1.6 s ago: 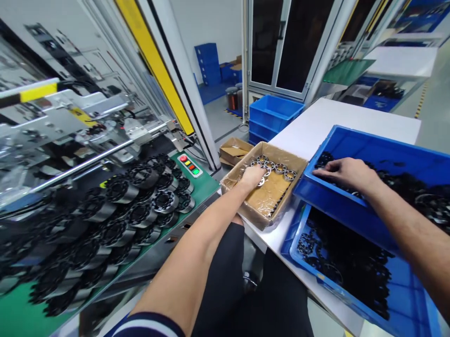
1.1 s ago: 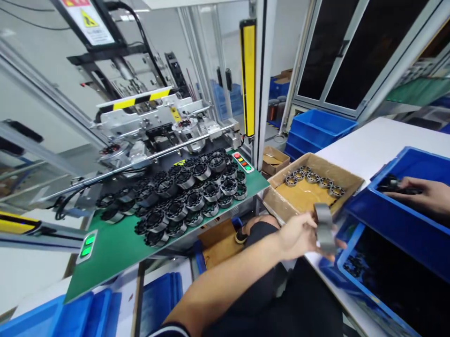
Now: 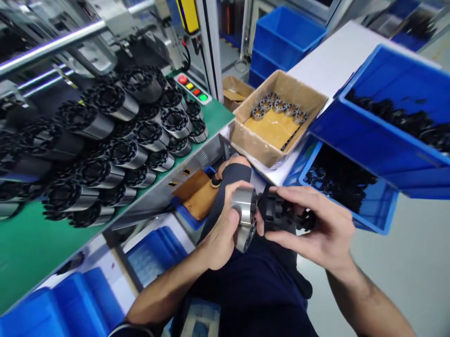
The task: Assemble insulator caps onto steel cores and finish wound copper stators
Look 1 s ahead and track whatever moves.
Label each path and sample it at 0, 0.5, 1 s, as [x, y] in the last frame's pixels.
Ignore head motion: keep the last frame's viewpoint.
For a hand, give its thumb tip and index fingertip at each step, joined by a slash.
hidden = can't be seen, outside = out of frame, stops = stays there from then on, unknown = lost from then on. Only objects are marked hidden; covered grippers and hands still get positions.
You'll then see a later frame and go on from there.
black insulator cap: [274, 212] [256, 208] [250, 205]
black insulator cap: [304, 218] [280, 213] [272, 212]
right hand: [262, 236]/[277, 193] [247, 235]/[258, 192] [244, 230]/[250, 190]

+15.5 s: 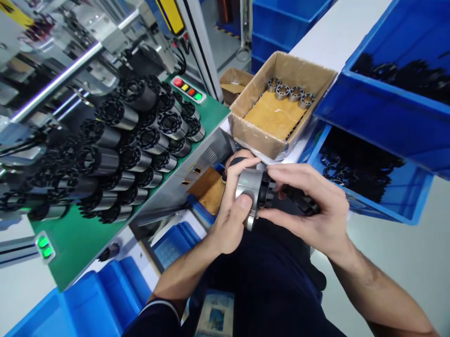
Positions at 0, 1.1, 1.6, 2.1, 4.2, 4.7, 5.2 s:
pair of steel stator cores: hidden [243, 192] [245, 192] hidden [234, 202] [246, 212] [242, 209]
black insulator cap: [266, 190] [257, 193] [256, 188] hidden hidden hidden hidden
black insulator cap: [301, 199] [283, 200] [276, 196] [272, 193] hidden hidden hidden
right hand: [256, 213]/[267, 171] [247, 219]/[257, 175] [251, 207]/[257, 171] [267, 204]/[265, 188] [229, 231]/[238, 199] [333, 173]/[336, 168] [345, 167]/[347, 157]

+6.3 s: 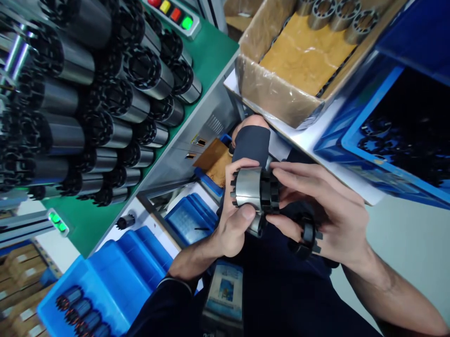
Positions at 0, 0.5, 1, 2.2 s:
pair of steel stator cores: [249, 193] hidden hidden [239, 169]
black insulator cap: [269, 191] [282, 198] [283, 192] [248, 151]
black insulator cap: [306, 236] [317, 236] [320, 226] [264, 192]
right hand: [266, 220]/[275, 171] [272, 219]/[287, 174] [269, 219]/[280, 173] [264, 215]/[264, 183]

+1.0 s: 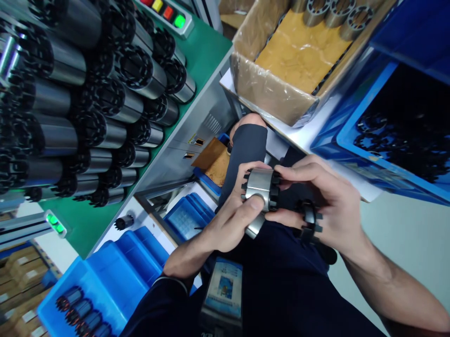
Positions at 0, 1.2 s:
black insulator cap: [275, 190] [239, 149]
black insulator cap: [310, 223] [257, 190]
right hand: [262, 217]/[271, 171] [257, 213]/[256, 181]

